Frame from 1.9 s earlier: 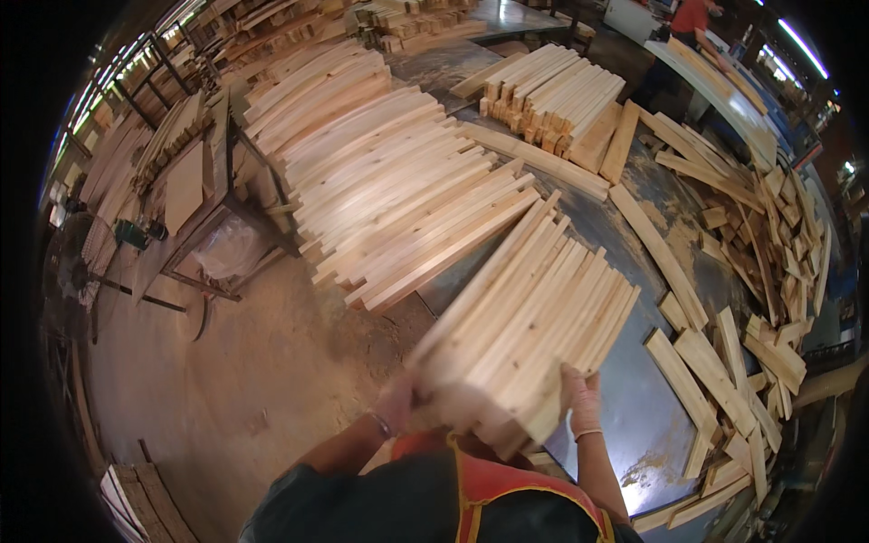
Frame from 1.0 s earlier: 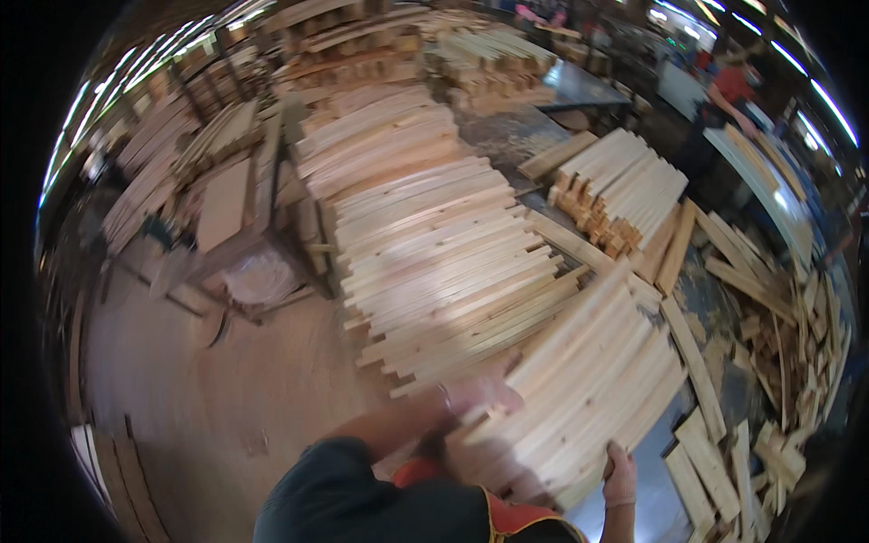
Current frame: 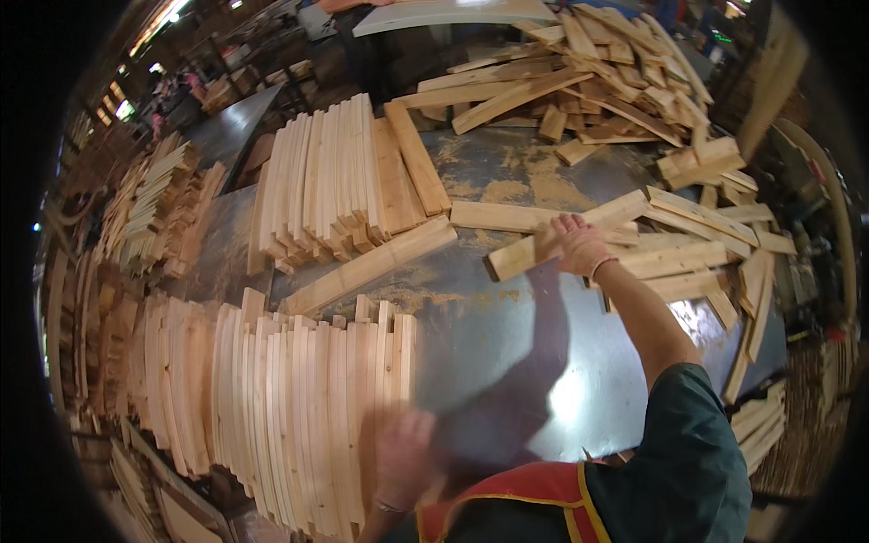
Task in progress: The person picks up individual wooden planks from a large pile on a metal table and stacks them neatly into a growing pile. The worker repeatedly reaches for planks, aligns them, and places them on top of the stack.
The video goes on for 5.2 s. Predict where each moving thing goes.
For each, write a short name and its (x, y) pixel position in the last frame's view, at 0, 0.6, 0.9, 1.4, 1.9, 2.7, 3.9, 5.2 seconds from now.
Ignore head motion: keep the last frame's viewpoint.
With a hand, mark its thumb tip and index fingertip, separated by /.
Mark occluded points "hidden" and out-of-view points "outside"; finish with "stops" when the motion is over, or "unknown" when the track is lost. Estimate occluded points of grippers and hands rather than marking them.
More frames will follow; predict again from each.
wooden plank: (516, 219) (527, 280) (553, 290) (433, 371) (420, 379) hidden hidden hidden
wooden plank: (568, 235) (571, 315) (653, 304) (653, 304) (653, 304) (653, 304) hidden hidden
wooden plank: (369, 265) (369, 265) (369, 265) (369, 265) (352, 291) (560, 243) (534, 258) (600, 290)
left hand: (439, 447)/(426, 416) (512, 422)/(496, 396) (544, 427)/(508, 384) (455, 462)/(433, 436) (429, 433)/(421, 414) (447, 421)/(423, 392) (540, 439)/(522, 409) (556, 413)/(531, 378)
right hand: (555, 265)/(556, 219) (597, 318)/(577, 281) (565, 355)/(555, 305) (443, 424)/(441, 414) (433, 287)/(414, 251) (454, 482)/(446, 463) (560, 295)/(555, 250) (585, 417)/(578, 366)

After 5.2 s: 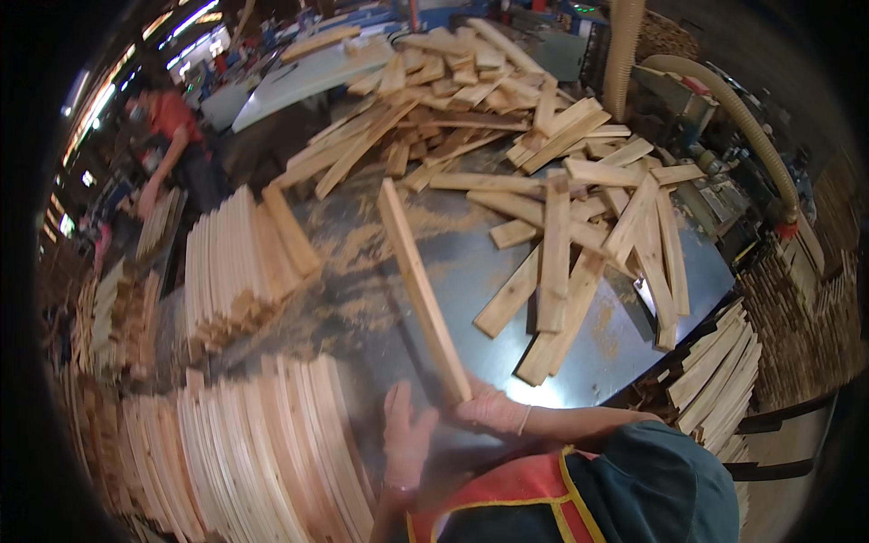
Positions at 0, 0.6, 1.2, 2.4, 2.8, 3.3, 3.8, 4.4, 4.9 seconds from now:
wooden plank: (554, 251) (554, 251) (504, 291) hidden hidden hidden hidden hidden hidden
wooden plank: (627, 231) (619, 266) (584, 271) hidden hidden hidden hidden hidden hidden
wooden plank: hidden hidden hidden (502, 260) (512, 248) (422, 324) (330, 404) (248, 452) (332, 475)
wooden plank: hidden hidden hidden (585, 207) (587, 217) (575, 290) (437, 421) (408, 426) (340, 423)
wooden plank: hidden hidden hidden hidden (558, 224) (555, 292) (445, 302) (368, 303) (368, 303)
left hand: (432, 414)/(407, 388) (543, 341)/(508, 307) (454, 387)/(464, 361) (442, 444)/(406, 414) (505, 346)/(474, 313) (435, 425)/(410, 404) (393, 481)/(359, 459) (335, 502)/(302, 489) (415, 472)/(372, 453)
right hand: (454, 412)/(443, 367) (622, 255)/(642, 245) (589, 320)/(606, 285) (467, 353)/(456, 356) (585, 211)/(582, 215) (578, 278)/(574, 275) (442, 433)/(443, 425) (428, 453)/(426, 433) (400, 451)/(381, 438)

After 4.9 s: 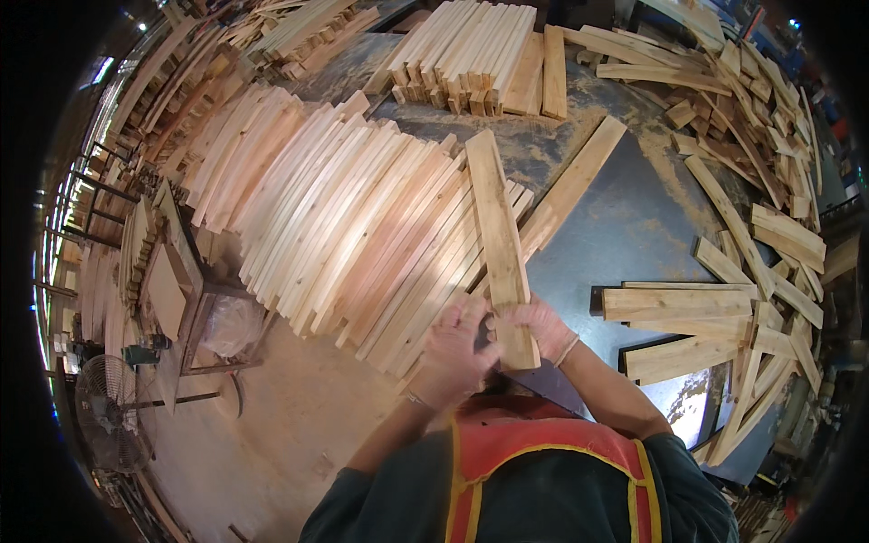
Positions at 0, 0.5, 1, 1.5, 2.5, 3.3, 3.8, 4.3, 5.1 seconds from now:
wooden plank: (501, 248) (378, 262) hidden hidden hidden hidden hidden hidden hidden
wooden plank: (572, 186) (572, 186) (572, 186) (589, 164) (495, 264) hidden hidden hidden hidden
wooden plank: hidden hidden (755, 356) (767, 339) (516, 267) hidden hidden hidden hidden
wooden plank: hidden hidden hidden hidden (780, 293) (749, 299) (731, 260) (585, 321) hidden
wide wooden plank: (675, 305) (675, 305) (675, 305) (675, 305) (675, 305) (687, 311) (654, 315) (526, 299) hidden
left hand: (493, 345)/(480, 297) (365, 270)/(359, 248) (473, 307)/(455, 258) (563, 218)/(544, 185) (479, 344)/(465, 298) (625, 333)/(644, 288) (558, 344)/(576, 300) (492, 396)/(490, 364) (607, 314)/(626, 271)
right hand: (501, 317)/(489, 291) (581, 307)/(604, 265) (660, 362)/(664, 347) (739, 380)/(760, 378) (490, 303)/(490, 308) (755, 334)/(772, 307) (734, 316)/(739, 296) (560, 318)/(553, 327) (712, 361)/(716, 370)

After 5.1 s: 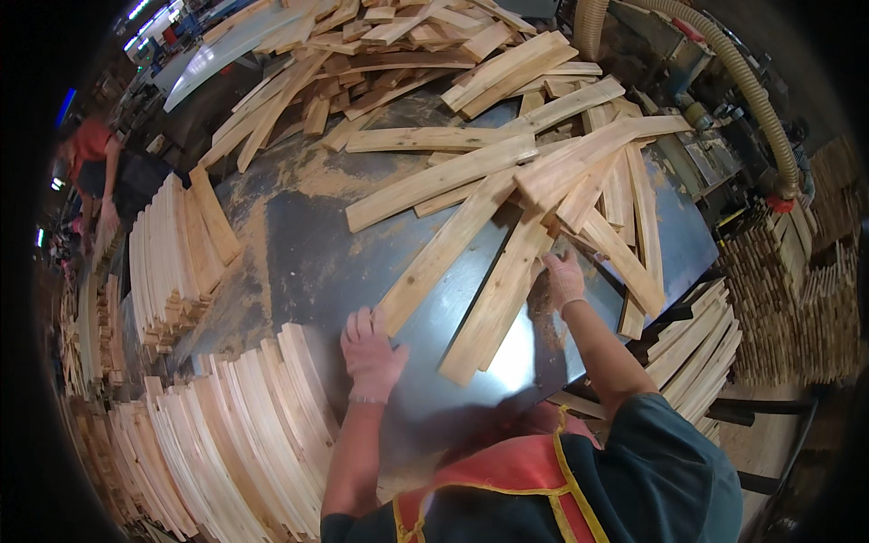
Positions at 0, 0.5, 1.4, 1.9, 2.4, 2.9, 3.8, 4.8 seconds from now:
wooden plank: (445, 251) (442, 316) (308, 420) hidden hidden hidden hidden hidden
wooden plank: (500, 296) (467, 359) (329, 404) hidden hidden hidden hidden hidden
wooden plank: (577, 160) (577, 160) (577, 160) (441, 257) (414, 370) (362, 396) hidden hidden
wooden plank: (591, 187) (591, 187) (550, 229) (500, 224) (479, 274) (517, 249) (497, 258) (358, 414)
wooden plank: hidden hidden hidden hidden (564, 185) (564, 185) (516, 193) (374, 389)
left hand: (403, 346)/(375, 305) (442, 401)/(436, 364) (386, 417)/(345, 385) (404, 337)/(382, 290) (443, 440)/(439, 420) (406, 460)/(367, 442) (468, 357)/(438, 316) (425, 466)/(391, 442)
right hand: (543, 255)/(563, 248) (463, 287)/(471, 265) (521, 237)/(521, 232) (551, 172)/(549, 162) (481, 267)/(479, 260) (401, 379)/(394, 357) (521, 198)/(509, 181) (430, 322)/(437, 301)

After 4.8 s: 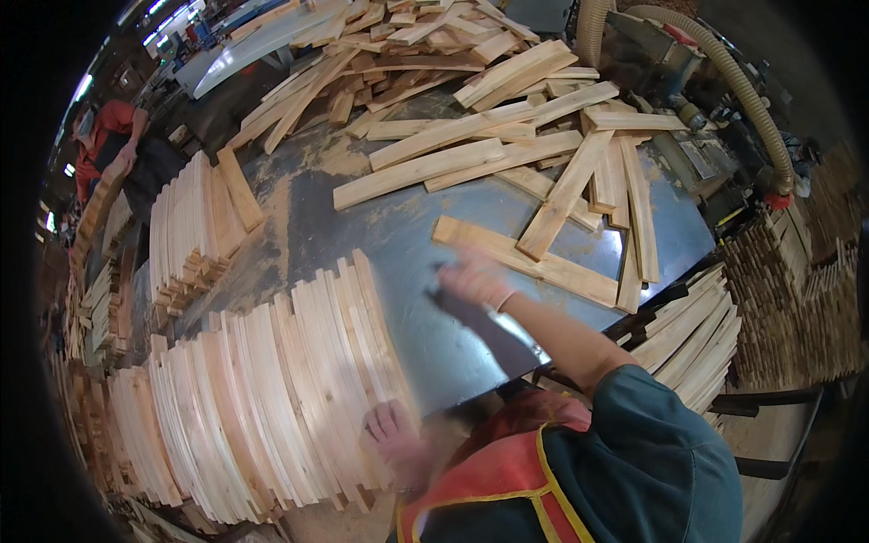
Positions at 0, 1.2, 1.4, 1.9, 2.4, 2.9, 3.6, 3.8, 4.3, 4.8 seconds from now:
wooden plank: (525, 261) (497, 233) (462, 303) hidden hidden hidden hidden hidden hidden hidden
bundle of wooden slats: hidden hidden hidden (396, 346) (412, 331) (356, 272) (284, 398) (274, 403) (265, 411) (265, 411)
wooden plank: hidden hidden hidden hidden (415, 174) (415, 174) (415, 174) (415, 174) (400, 164) (327, 322)
wooden plank: hidden hidden hidden (320, 191) (320, 191) (320, 191) (320, 191) (320, 191) (320, 191) (300, 195)
left hand: (423, 432)/(391, 402) (431, 422)/(407, 407) (413, 455)/(381, 455) (416, 466)/(420, 464) (396, 353)/(369, 371) (362, 342)/(320, 345) (242, 440)/(235, 419) (222, 426)/(207, 403) (379, 403)/(346, 383) (380, 337)/(382, 336)
right hand: (440, 281)/(448, 267) (505, 255)/(508, 229) (468, 310)/(465, 290) (424, 318)/(424, 300) (437, 302)/(440, 290) (395, 242)/(388, 217) (348, 412)/(326, 374) (325, 415)/(317, 387) (408, 198)/(416, 176) (351, 212)/(352, 181)

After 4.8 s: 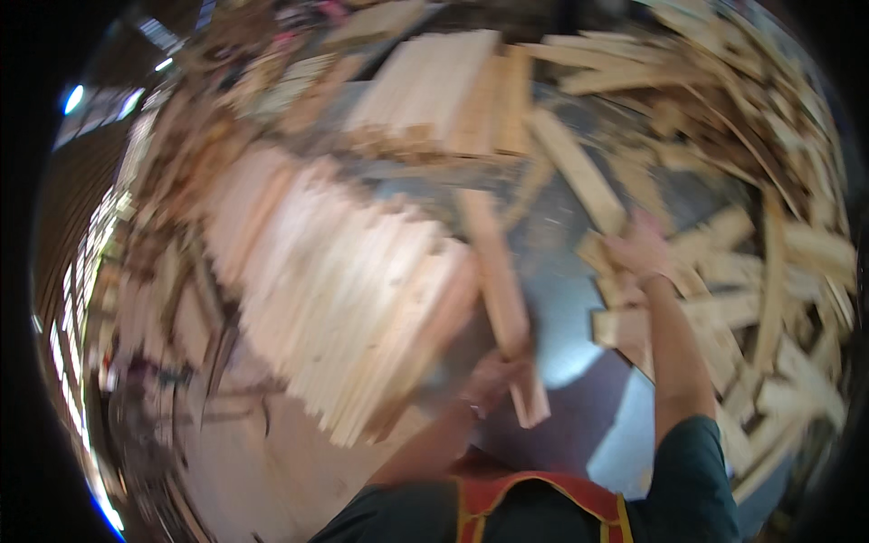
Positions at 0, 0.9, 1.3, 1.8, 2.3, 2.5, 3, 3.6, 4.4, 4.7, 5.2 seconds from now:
wooden plank: (501, 299) (438, 339) hidden hidden hidden hidden hidden hidden hidden hidden hidden
wooden plank: (580, 172) (484, 351) hidden hidden hidden hidden hidden hidden hidden hidden hidden
pair of wooden planks: hidden hidden (764, 359) (743, 323) (680, 348) (586, 368) (467, 351) (456, 362) hidden hidden hidden
wooden plank: hidden hidden (690, 414) (690, 414) (690, 414) (690, 414) (690, 414) (648, 423) (615, 400) (479, 363) (486, 362)
long knotty wooden plank: hidden hidden (664, 325) (664, 325) (664, 325) (664, 325) (664, 325) (625, 300) (464, 332) (447, 336) (569, 325)
left hand: (529, 361)/(529, 355) (451, 427)/(447, 410) (486, 418)/(486, 377) (553, 392)/(557, 351) (598, 433)/(602, 382) (560, 425)/(561, 380) (442, 410)/(441, 378) (575, 376)/(569, 327) (417, 409)/(412, 381) (410, 414)/(397, 386) (502, 435)/(503, 399)
right hand: (611, 237)/(634, 208) (460, 381)/(471, 385) (543, 364)/(555, 354) (754, 353)/(773, 306) (666, 373)/(677, 321) (578, 357)/(573, 339) (516, 365)/(535, 344) (624, 426)/(643, 401) (631, 395)/(655, 366) (475, 384)/(484, 355) (538, 391)/(538, 345)

